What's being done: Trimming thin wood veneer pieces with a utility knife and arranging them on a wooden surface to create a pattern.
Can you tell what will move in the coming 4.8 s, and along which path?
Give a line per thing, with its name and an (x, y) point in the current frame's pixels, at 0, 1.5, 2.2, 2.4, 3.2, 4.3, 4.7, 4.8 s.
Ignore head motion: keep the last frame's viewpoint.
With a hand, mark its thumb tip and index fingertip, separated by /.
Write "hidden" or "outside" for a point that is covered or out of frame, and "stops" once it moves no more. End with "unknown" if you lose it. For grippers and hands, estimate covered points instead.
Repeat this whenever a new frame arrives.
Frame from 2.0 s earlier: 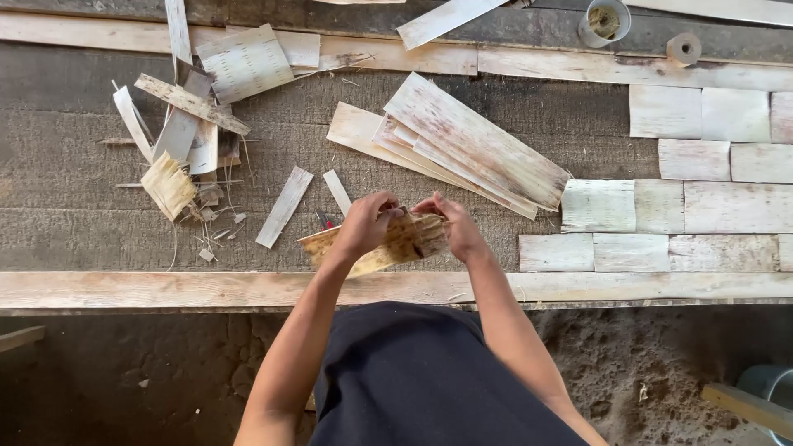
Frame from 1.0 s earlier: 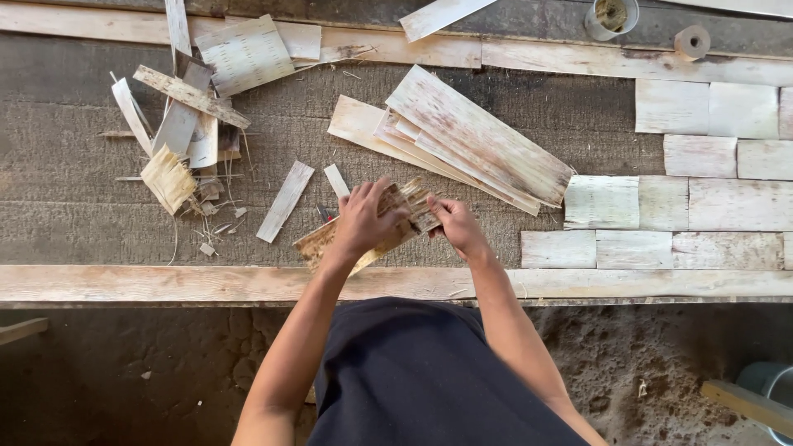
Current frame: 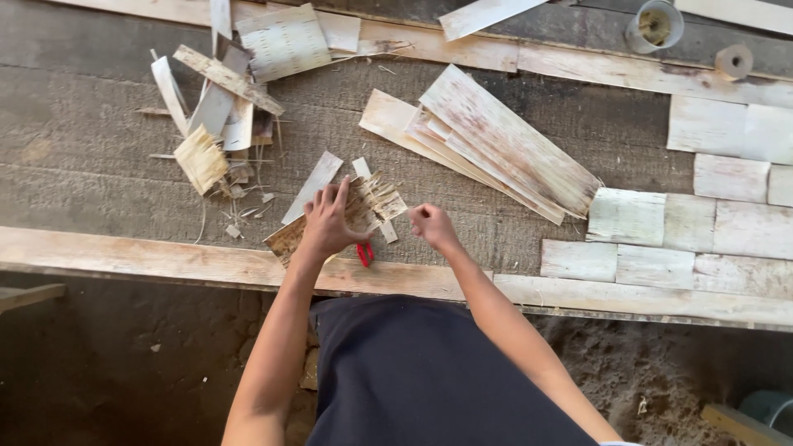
brown-speckled veneer sheet: (337, 221) (376, 201) (394, 195) stops
red utility knife: (364, 251) (430, 197) (456, 189) (445, 195) (437, 192) (437, 204) stops
left hand: (371, 240)/(348, 177) (405, 218)/(400, 168) (421, 214)/(422, 169) (413, 209)/(412, 173) stops
right hand: (409, 210)/(411, 218) (424, 220)/(433, 218) (448, 200)/(449, 204) (439, 211)/(444, 216) (434, 208)/(438, 213) (435, 223)/(436, 227) stops

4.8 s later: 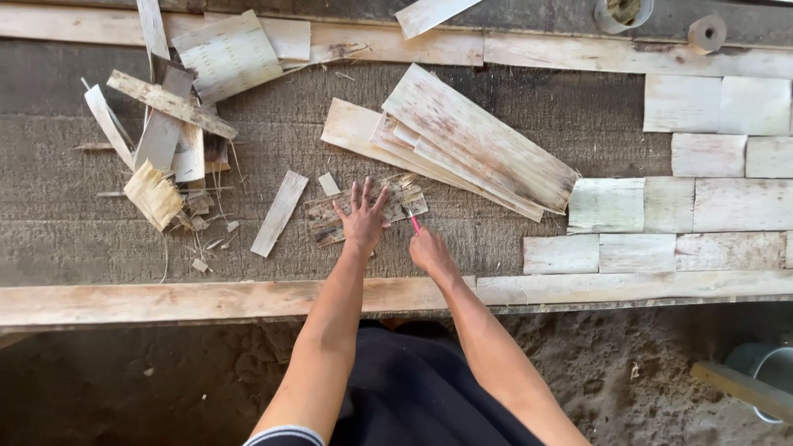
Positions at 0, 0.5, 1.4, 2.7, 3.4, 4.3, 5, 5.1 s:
brown-speckled veneer sheet: (364, 211) (360, 214) (382, 231) (393, 284) (401, 318) (404, 330) (346, 285) (331, 277)
red utility knife: (414, 223) (423, 236) (425, 317) (425, 317) (425, 317) (425, 317) (425, 317) (407, 328)
left hand: (389, 223)/(385, 187) (390, 223)/(386, 186) (402, 264)/(395, 194) (429, 255)/(439, 248) (435, 282)/(446, 278) (436, 302)/(435, 307) (367, 245)/(367, 238) (353, 239)/(354, 233)
right hand: (412, 242)/(415, 246) (419, 249)/(420, 257) (462, 229)/(451, 234) (459, 244)/(466, 244) (452, 279)/(450, 269) (442, 293)/(446, 279) (406, 261)/(411, 262) (389, 263)/(402, 266)

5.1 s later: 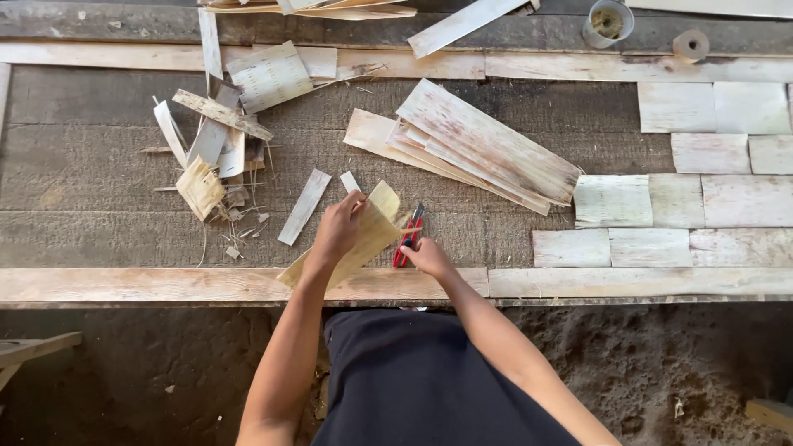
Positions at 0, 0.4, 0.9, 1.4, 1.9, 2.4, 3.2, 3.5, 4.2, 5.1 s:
brown-speckled veneer sheet: (347, 243) (318, 205) (368, 209) stops
red utility knife: (408, 239) (411, 220) (435, 185) (402, 175) (400, 171) (402, 176) (409, 199) (411, 195) (407, 194) (409, 202)
left hand: (367, 208)/(368, 204) (363, 194)/(360, 197) (404, 223)/(400, 221) (398, 217)/(398, 196) stops
right hand: (402, 249)/(414, 255) (398, 250)/(410, 254) (434, 239)/(438, 245) (410, 237)/(420, 247) (407, 233)/(417, 244) (405, 234)/(415, 244) (412, 246)/(418, 254) (412, 241)/(420, 252) (405, 232)/(415, 243) (408, 234)/(415, 242)

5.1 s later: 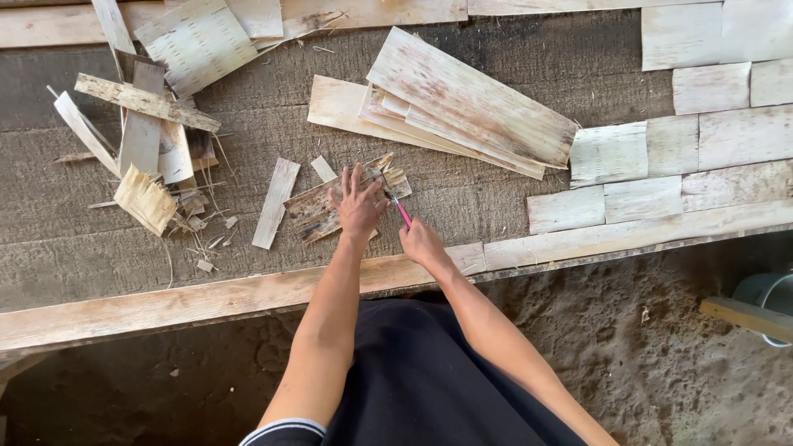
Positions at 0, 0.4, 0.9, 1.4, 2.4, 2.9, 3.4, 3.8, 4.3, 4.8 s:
brown-speckled veneer sheet: (343, 199) (343, 199) (344, 200) (343, 200) (345, 201) (368, 201) (375, 220) (342, 246) (350, 258) (347, 265)
red utility knife: (403, 213) (404, 213) (402, 212) (408, 220) (406, 296) stops
small square veneer offcut: hidden hidden hidden hidden (403, 179) (402, 180) (409, 184) (414, 192) (425, 194) (430, 226)
left hand: (387, 201)/(380, 183) (387, 201)/(380, 183) (388, 203)/(380, 183) (387, 201)/(380, 181) (391, 215)/(359, 164) (399, 231)/(353, 173) (390, 215)/(392, 185) (391, 215)/(402, 212) (401, 219)/(401, 222) (397, 228)/(402, 225)
right hand: (400, 230)/(408, 234) (399, 233)/(407, 235) (401, 232)/(409, 236) (404, 242)/(411, 247) (425, 186)/(413, 194) (409, 201)/(403, 194) (411, 200)/(412, 191) (418, 198)/(418, 187) (417, 212)/(419, 180) (436, 222)/(422, 227)

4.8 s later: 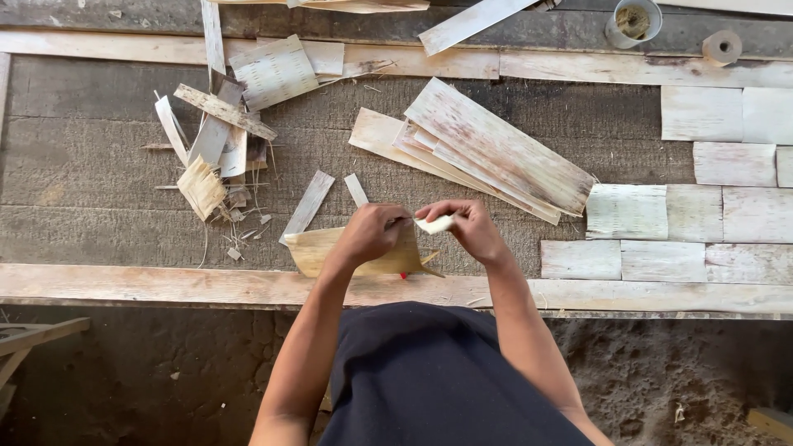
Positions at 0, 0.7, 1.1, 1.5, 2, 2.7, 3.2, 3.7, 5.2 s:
brown-speckled veneer sheet: (356, 250) (346, 230) (349, 246) (349, 243) (348, 231) (346, 228) (344, 222) (353, 258) (370, 244)
small square veneer offcut: (435, 223) (429, 248) (430, 227) (428, 208) (423, 198) (430, 206) (431, 241) (424, 219) (467, 177)
left hand: (405, 224)/(410, 223) (416, 229)/(409, 232) (410, 225)/(413, 223) (404, 216)/(409, 212) (412, 219)/(414, 222) (413, 224)/(415, 227) (413, 229)/(402, 237) (400, 222)/(405, 216) (381, 197)/(385, 195)
right hand: (441, 221)/(427, 222) (425, 236)/(418, 232) (416, 227)/(414, 223) (419, 208)/(430, 207) (418, 218)/(422, 226) (451, 191)/(425, 218) (419, 239)/(416, 230) (410, 227)/(410, 211) (460, 189)/(456, 187)

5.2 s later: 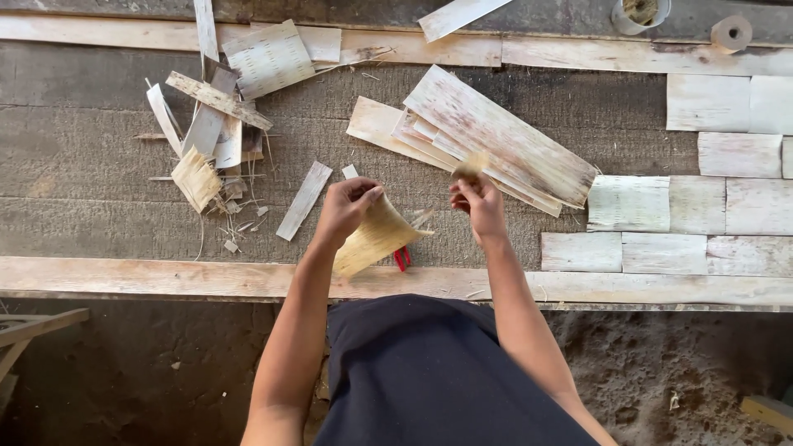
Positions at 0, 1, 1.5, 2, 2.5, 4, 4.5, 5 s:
brown-speckled veneer sheet: (369, 238) (389, 213) (378, 225) (361, 248) (379, 249) (366, 255) (366, 261) (350, 275)
small square veneer offcut: (468, 168) (463, 125) stops
left hand: (380, 190)/(384, 187) (422, 236)/(386, 159) (398, 207)/(413, 200) (403, 212)/(407, 204) (413, 212)/(423, 206) (408, 224)/(414, 224) (407, 222)/(413, 222) (403, 242)/(402, 236)
right hand: (461, 181)/(457, 179) (420, 196)/(418, 206) (423, 195)/(424, 195) (423, 200)/(412, 193) (425, 200)/(420, 199) (416, 220)/(418, 213) (415, 223)/(412, 223) (406, 233)/(402, 227)

